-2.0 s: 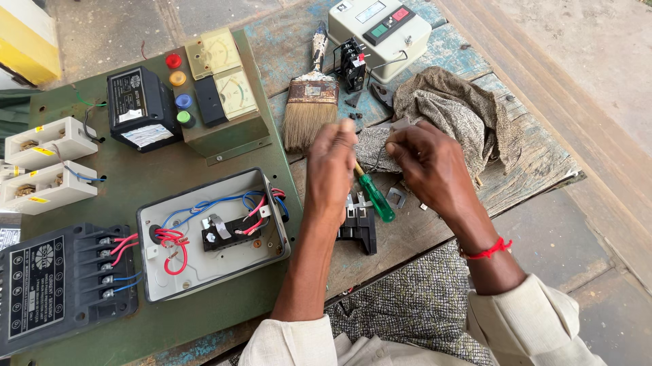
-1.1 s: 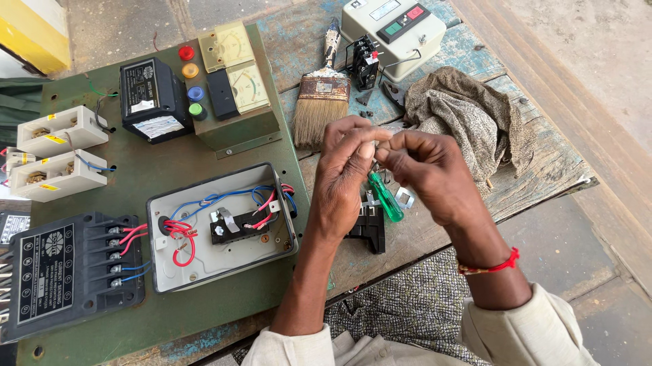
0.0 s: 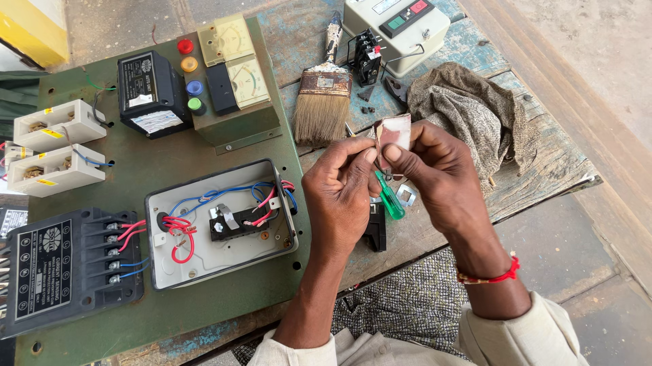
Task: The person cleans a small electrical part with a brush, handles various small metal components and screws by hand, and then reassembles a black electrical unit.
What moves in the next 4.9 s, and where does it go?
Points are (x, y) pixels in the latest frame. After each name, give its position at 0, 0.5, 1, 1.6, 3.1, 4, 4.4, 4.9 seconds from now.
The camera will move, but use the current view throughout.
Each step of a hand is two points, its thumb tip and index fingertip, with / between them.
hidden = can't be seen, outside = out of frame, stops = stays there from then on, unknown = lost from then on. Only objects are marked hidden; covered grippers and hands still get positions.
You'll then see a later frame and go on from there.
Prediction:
folded piece of sandpaper: (393, 136) (393, 131) (401, 141) (426, 127) (403, 134) (444, 200) (414, 265) (402, 317)
short thin black wire: (378, 158) (391, 166) (394, 170) (397, 180) (396, 174) (396, 226) (392, 307) outside
left hand: (373, 153)/(376, 146) (372, 149)/(374, 157) (373, 152)/(374, 164) (381, 159)/(378, 173) (377, 154)/(376, 170) (384, 229)/(392, 223) (381, 300)/(388, 292) (371, 358)/(376, 361)
right hand: (391, 152)/(388, 147) (389, 146)/(390, 144) (391, 157)/(392, 154) (414, 143)/(412, 141) (391, 151)/(392, 156) (436, 221)/(427, 215) (404, 288)/(395, 285) (390, 340)/(391, 343)

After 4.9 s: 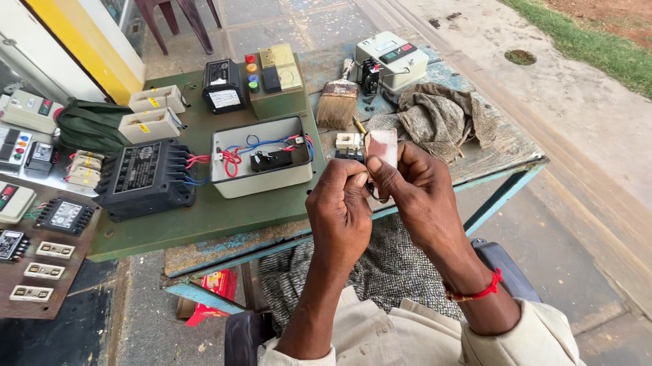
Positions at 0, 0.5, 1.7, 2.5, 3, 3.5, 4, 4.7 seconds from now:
folded piece of sandpaper: (382, 147) (395, 159) (401, 168) (398, 160) (397, 158) (421, 159) (407, 173) (442, 150)
short thin black wire: (370, 185) (375, 197) (382, 203) (382, 203) (384, 203) (387, 206) (398, 202) (383, 183)
left hand: (360, 170)/(363, 173) (367, 181)/(373, 186) (378, 187)/(379, 190) (379, 187)/(380, 191) (379, 187)/(379, 194) (381, 191)/(386, 193) (387, 192)/(395, 189) (375, 182)/(379, 202)
right hand: (373, 162)/(375, 175) (387, 176)/(387, 178) (394, 180)/(396, 186) (392, 173)/(392, 182) (391, 170)/(387, 175) (412, 173)/(447, 128) (409, 191)/(398, 193) (413, 179)/(419, 170)

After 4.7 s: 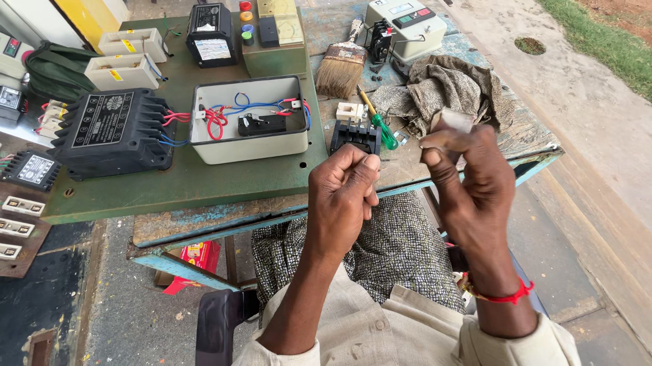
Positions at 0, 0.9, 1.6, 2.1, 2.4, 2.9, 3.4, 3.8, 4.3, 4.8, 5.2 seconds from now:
folded piece of sandpaper: (451, 124) (396, 140) (393, 154) (395, 140) (394, 140) (395, 140) (437, 133) (411, 153) (414, 155) (410, 147) (412, 149)
left hand: (376, 158)/(377, 180) (373, 159)/(373, 174) (366, 157)/(375, 171) (370, 159)/(376, 175) (367, 158)/(375, 172) (367, 159)/(373, 173) (370, 157)/(376, 171) (375, 161)/(379, 163) (378, 166)/(381, 161) (382, 171)/(383, 171) (382, 172)/(383, 170)
right hand: (417, 154)/(424, 145) (383, 157)/(386, 163) (381, 169)/(383, 169) (383, 159)/(387, 168) (383, 159)/(383, 163) (383, 159)/(384, 167) (426, 149)/(428, 150) (409, 168)/(401, 170) (414, 168)/(408, 176) (407, 159)/(405, 170) (405, 161)/(407, 173)

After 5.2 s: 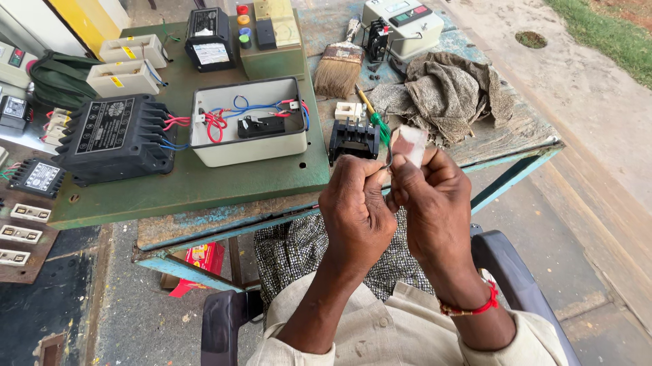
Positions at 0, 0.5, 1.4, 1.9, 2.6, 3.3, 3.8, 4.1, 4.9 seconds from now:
folded piece of sandpaper: (409, 145) (401, 151) (435, 135) (402, 141) (431, 131) (408, 139) (440, 140) (414, 149) (402, 147)
right hand: (402, 157)/(404, 169) (391, 165)/(393, 169) (425, 148)/(423, 153) (393, 155)/(396, 162) (419, 146)/(412, 142) (390, 169)/(392, 161) (428, 154)/(462, 104) (407, 157)/(402, 151) (394, 155)/(394, 162)

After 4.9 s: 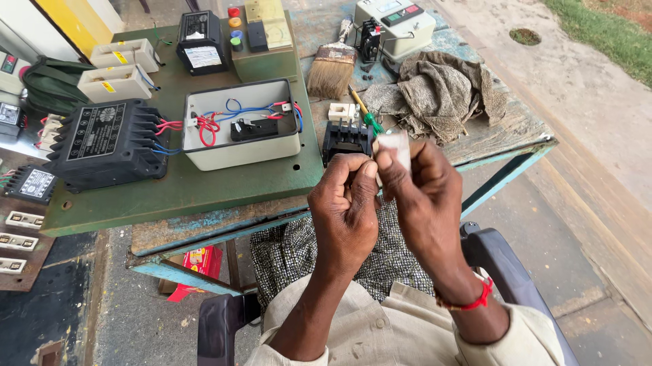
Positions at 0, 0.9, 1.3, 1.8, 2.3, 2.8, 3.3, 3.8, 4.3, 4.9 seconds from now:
folded piece of sandpaper: (393, 149) (397, 141) (396, 155) (413, 130) (405, 148) (402, 154) (400, 152) (398, 151) (413, 138) (404, 151)
left hand: (373, 165)/(378, 170) (378, 171)/(381, 176) (375, 167)/(378, 172) (377, 169)/(382, 174) (385, 172)/(390, 170) (380, 170)/(380, 174) (381, 172)/(378, 178) (378, 170)/(375, 178) (371, 169)/(377, 169) (381, 167)/(384, 164)
right hand: (386, 157)/(387, 164) (390, 146)/(390, 158) (389, 160)/(388, 166) (407, 132)/(404, 145) (408, 153)/(402, 162) (400, 159)/(401, 171) (398, 156)/(398, 168) (396, 159)/(394, 167) (417, 150)/(406, 145) (395, 180)/(385, 182)

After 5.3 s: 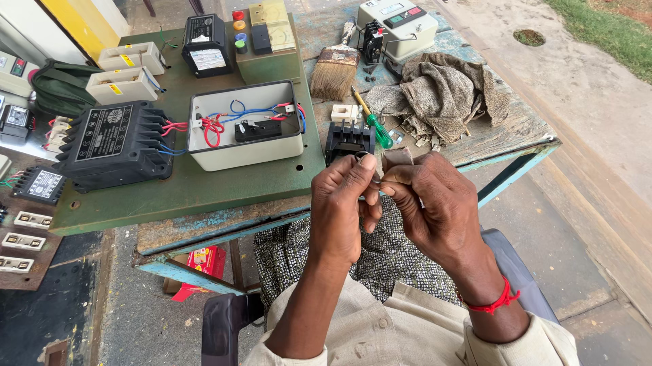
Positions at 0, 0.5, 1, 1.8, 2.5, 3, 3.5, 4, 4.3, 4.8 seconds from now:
folded piece of sandpaper: (396, 159) (429, 148) (389, 153) (386, 157) (386, 141) (391, 145) (388, 146) (388, 149) (420, 131) (394, 152)
short thin black wire: (373, 180) (350, 154) (346, 155) (350, 154) (353, 157) (353, 158) (349, 158) (352, 158) (351, 157) (366, 165)
left hand: (366, 158)/(377, 179) (361, 161)/(362, 180) (359, 160)/(361, 182) (362, 158)/(362, 183) (368, 165)/(367, 185) (369, 166)/(368, 186) (365, 164)/(366, 183) (368, 163)/(364, 186) (369, 163)/(367, 182) (374, 164)/(368, 170)
right hand: (382, 185)/(392, 177) (424, 164)/(443, 125) (379, 163)/(381, 165) (379, 168)/(381, 161) (381, 154)/(384, 158) (385, 157)/(386, 160) (383, 157)/(386, 164) (381, 157)/(387, 166) (415, 140)/(415, 151) (384, 158)/(391, 170)

